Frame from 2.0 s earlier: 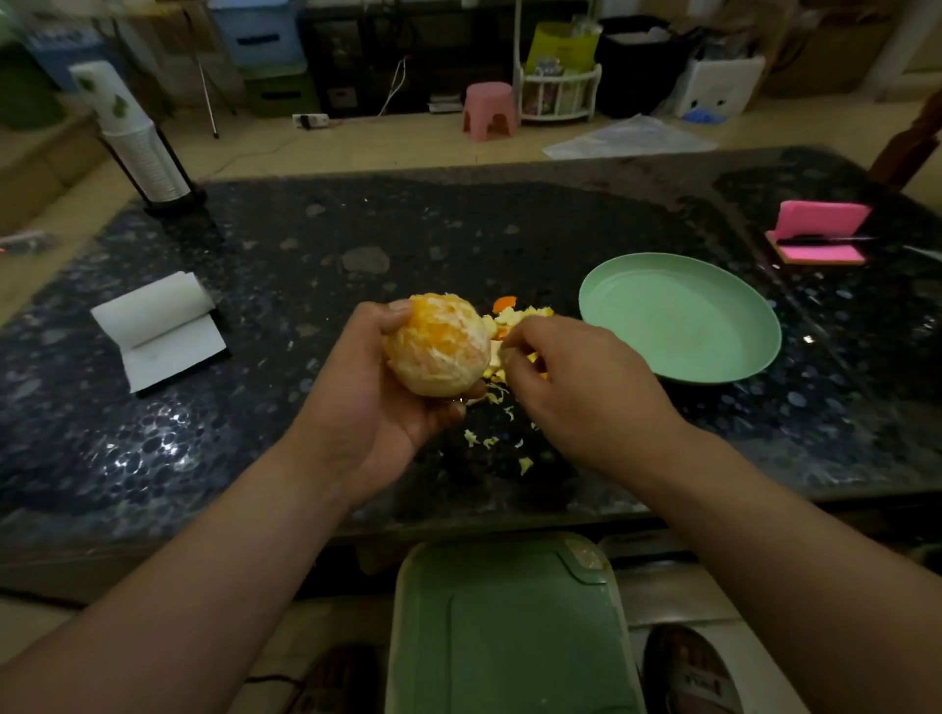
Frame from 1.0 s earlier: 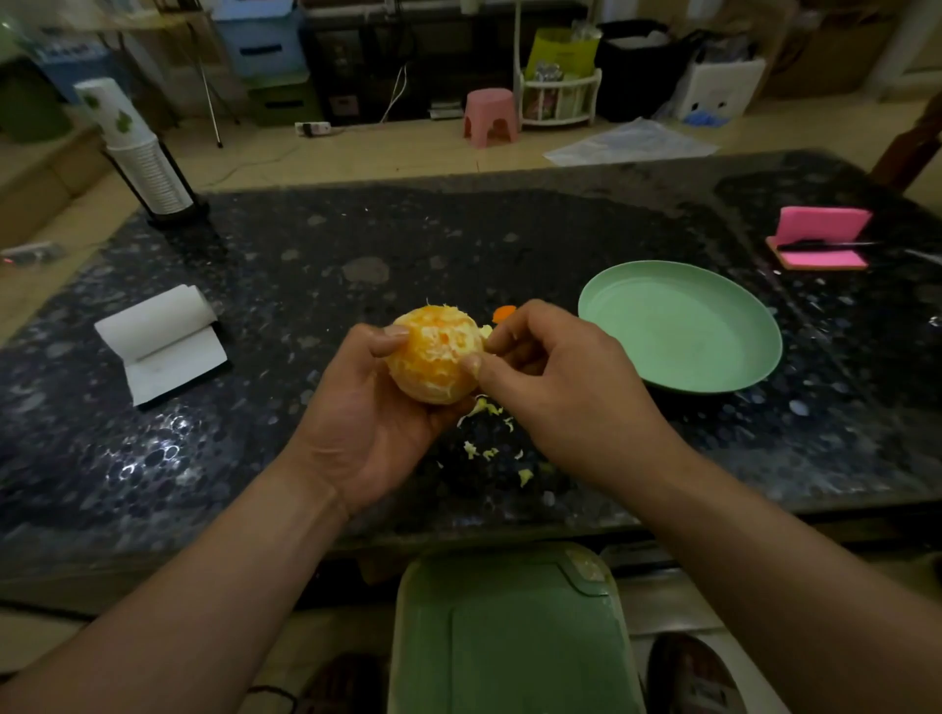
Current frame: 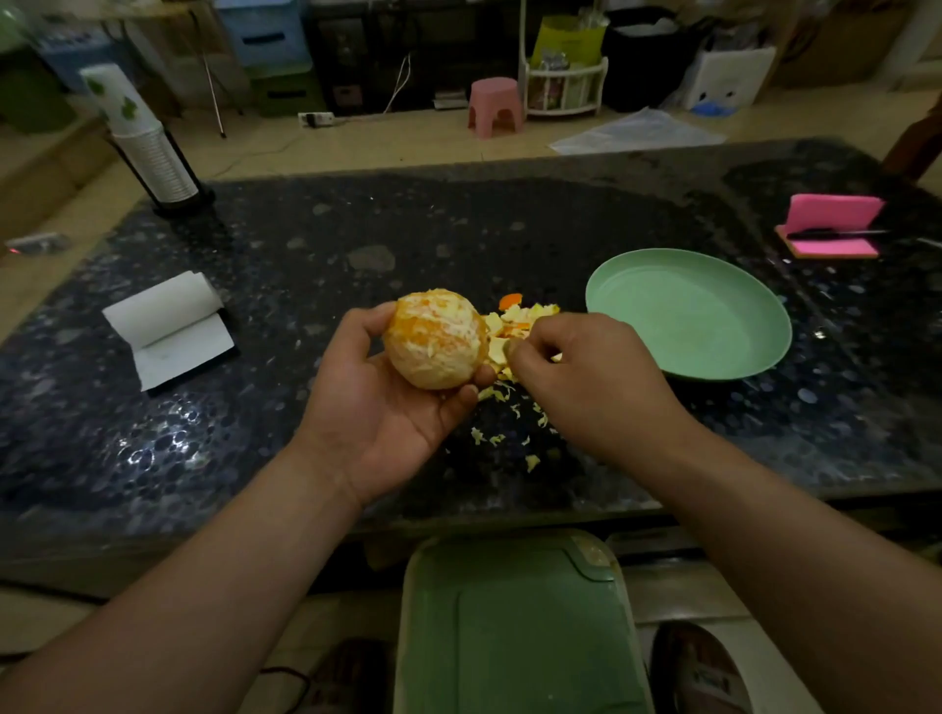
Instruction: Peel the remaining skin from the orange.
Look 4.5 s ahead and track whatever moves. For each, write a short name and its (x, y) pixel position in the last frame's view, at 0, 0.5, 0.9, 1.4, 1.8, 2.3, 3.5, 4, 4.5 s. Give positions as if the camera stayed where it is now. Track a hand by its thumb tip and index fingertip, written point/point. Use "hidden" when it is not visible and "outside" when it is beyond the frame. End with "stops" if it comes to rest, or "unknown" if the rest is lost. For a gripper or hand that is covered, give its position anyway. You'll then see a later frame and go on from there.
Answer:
peeled orange: (436, 339) (438, 338) (443, 342) (441, 337) (439, 335) (446, 335) (441, 338) (455, 339) (461, 343)
left hand: (405, 307)/(473, 323) (407, 309)/(466, 317) (415, 311)/(460, 318) (404, 306)/(471, 319) (403, 304)/(465, 315) (411, 305)/(473, 312) (414, 310)/(452, 322) (454, 327)/(465, 324) (471, 339)/(458, 324)
right hand: (519, 345)/(534, 374) (483, 354)/(493, 352) (499, 354)/(499, 363) (504, 347)/(503, 339) (490, 351)/(494, 344) (493, 355)/(501, 354) (521, 343)/(527, 357) (494, 344)/(511, 358) (508, 355)/(521, 375)

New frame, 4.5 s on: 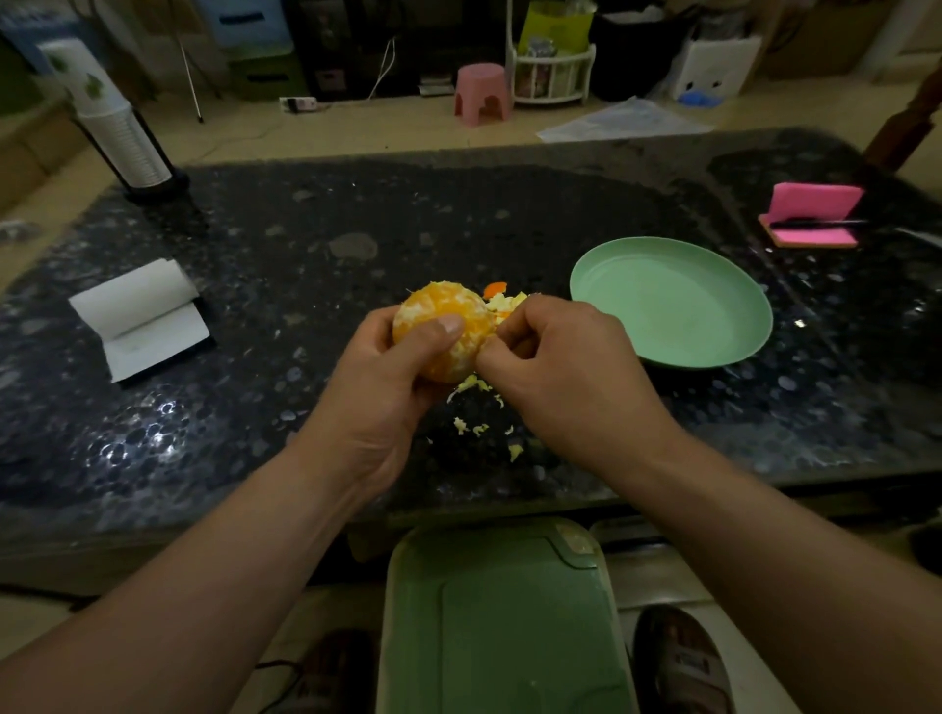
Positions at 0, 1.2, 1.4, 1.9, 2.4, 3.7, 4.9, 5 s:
peeled orange: (442, 331) (441, 318) (442, 318) (429, 314) (436, 314) (433, 312) stops
left hand: (452, 327)/(440, 312) (474, 326)/(422, 287) (473, 319)/(426, 293) (448, 305)/(418, 291) (466, 324)/(419, 289) (463, 315)/(415, 286) (431, 299)/(422, 297) (438, 300)/(420, 297)
right hand: (490, 343)/(503, 364) (485, 340)/(505, 358) (488, 346)/(509, 357) (479, 330)/(488, 339) (488, 337)/(497, 361) (491, 336)/(492, 354) (494, 319)/(485, 335) (484, 323)/(487, 340)

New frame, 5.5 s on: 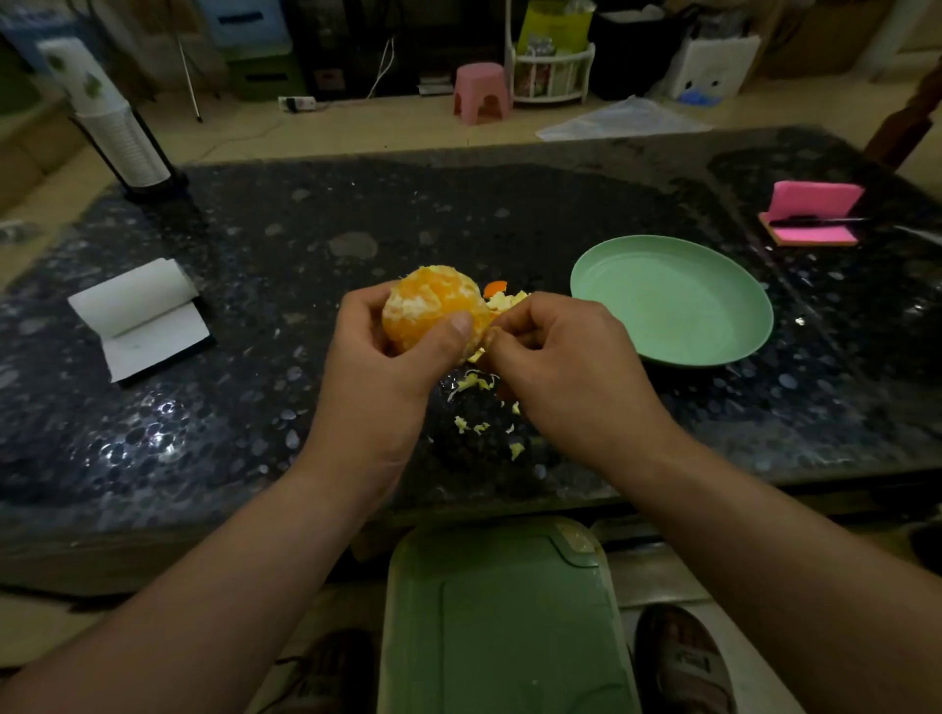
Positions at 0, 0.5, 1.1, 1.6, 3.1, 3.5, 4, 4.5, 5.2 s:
peeled orange: (434, 314) (431, 319) (450, 277) (452, 289) (443, 292) (449, 298) (421, 310) (409, 328) (425, 325)
left hand: (461, 318)/(417, 287) (412, 299)/(441, 299) (439, 284)/(463, 264) (469, 314)/(446, 262) (446, 308)/(433, 266) (432, 304)/(452, 281) (409, 299)/(432, 297) (402, 322)/(418, 316) (417, 322)/(427, 309)
right hand: (494, 336)/(492, 354) (486, 332)/(486, 325) (502, 282)/(505, 276) (509, 292)/(512, 295) (503, 299)/(503, 301) (517, 295)/(516, 302) (499, 322)/(514, 358) (524, 354)/(504, 363) (465, 331)/(480, 335)

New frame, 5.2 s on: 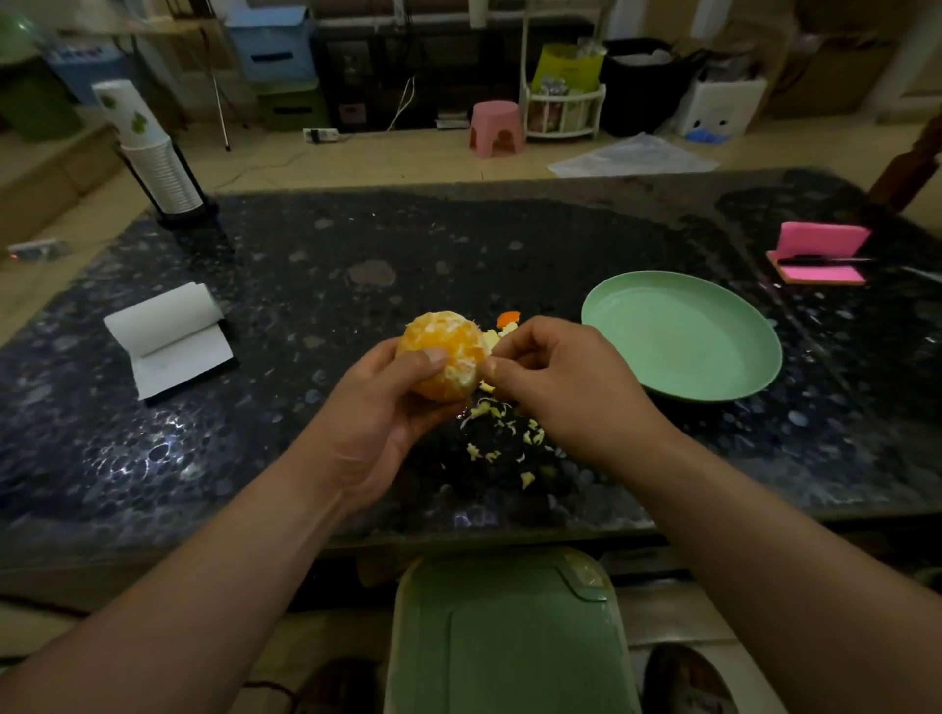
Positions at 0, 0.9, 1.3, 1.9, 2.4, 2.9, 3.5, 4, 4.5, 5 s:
peeled orange: (443, 355) (461, 352) (456, 350) (451, 352) (435, 347) (441, 364) (456, 361) stops
left hand: (436, 353)/(444, 339) (471, 360)/(456, 334) (445, 350)/(455, 338) (428, 335)/(465, 332) (408, 328)/(457, 334) (434, 349)/(447, 350) (463, 360)/(451, 341) (450, 353)/(453, 344) (467, 363)/(458, 345) (433, 348)/(462, 346)
right hand: (482, 362)/(495, 366) (509, 371)/(510, 386) (505, 353)/(505, 378) (508, 360)/(511, 368) (524, 359)/(519, 368) (485, 370)/(491, 381) (508, 373)/(510, 385) (508, 370)/(508, 381) (508, 379)/(518, 392) (528, 363)/(521, 377)

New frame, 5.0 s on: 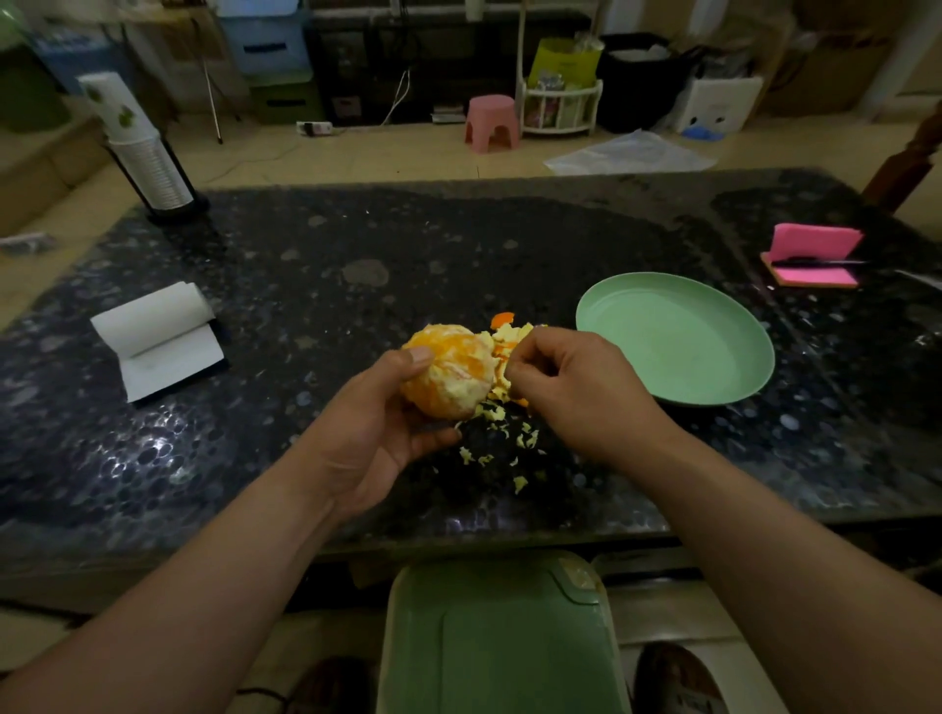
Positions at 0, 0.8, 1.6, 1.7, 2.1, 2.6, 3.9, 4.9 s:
left hand: (424, 353)/(454, 349) (446, 350)/(451, 350) (446, 352)/(458, 359) (441, 350)/(456, 357) (447, 355)/(453, 362) (454, 356)/(459, 359) (455, 363)/(468, 358) (436, 341)/(458, 340)
right hand: (521, 367)/(514, 381) (496, 359)/(497, 363) (505, 364)/(507, 371) (504, 363)/(502, 366) (498, 368)/(505, 375) (507, 365)/(519, 374) (507, 370)/(514, 375) (499, 359)/(505, 366)

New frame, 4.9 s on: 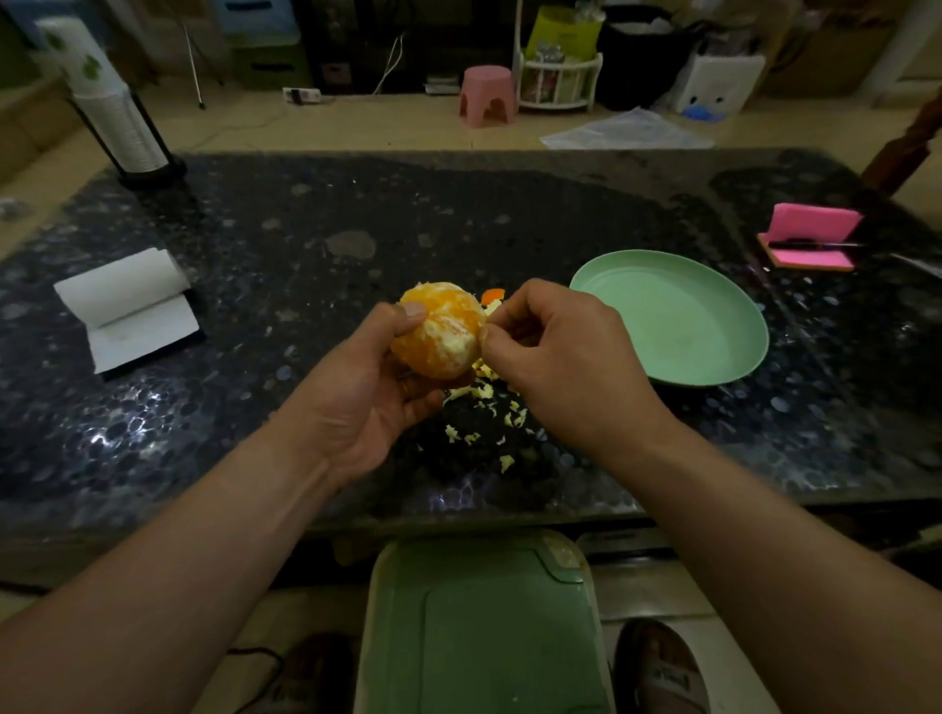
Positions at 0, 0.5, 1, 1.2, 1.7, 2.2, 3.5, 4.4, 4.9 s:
peeled orange: (437, 330) (432, 326) (433, 331) (425, 324) (436, 330) (426, 326) (428, 340) (421, 332) (412, 323)
left hand: (421, 313)/(446, 314) (410, 304)/(443, 308) (409, 306)/(449, 312) (397, 298)/(441, 303) (428, 308)/(439, 314) (392, 300)/(441, 302) (406, 318)/(442, 319) (387, 304)/(454, 307) (386, 297)/(434, 302)
right hand: (488, 334)/(494, 340) (479, 321)/(487, 329) (493, 325)/(494, 341) (493, 324)/(483, 330) (493, 337)/(503, 350) (496, 324)/(488, 333) (481, 347)/(487, 350) (486, 327)/(486, 338) (494, 323)/(474, 317)

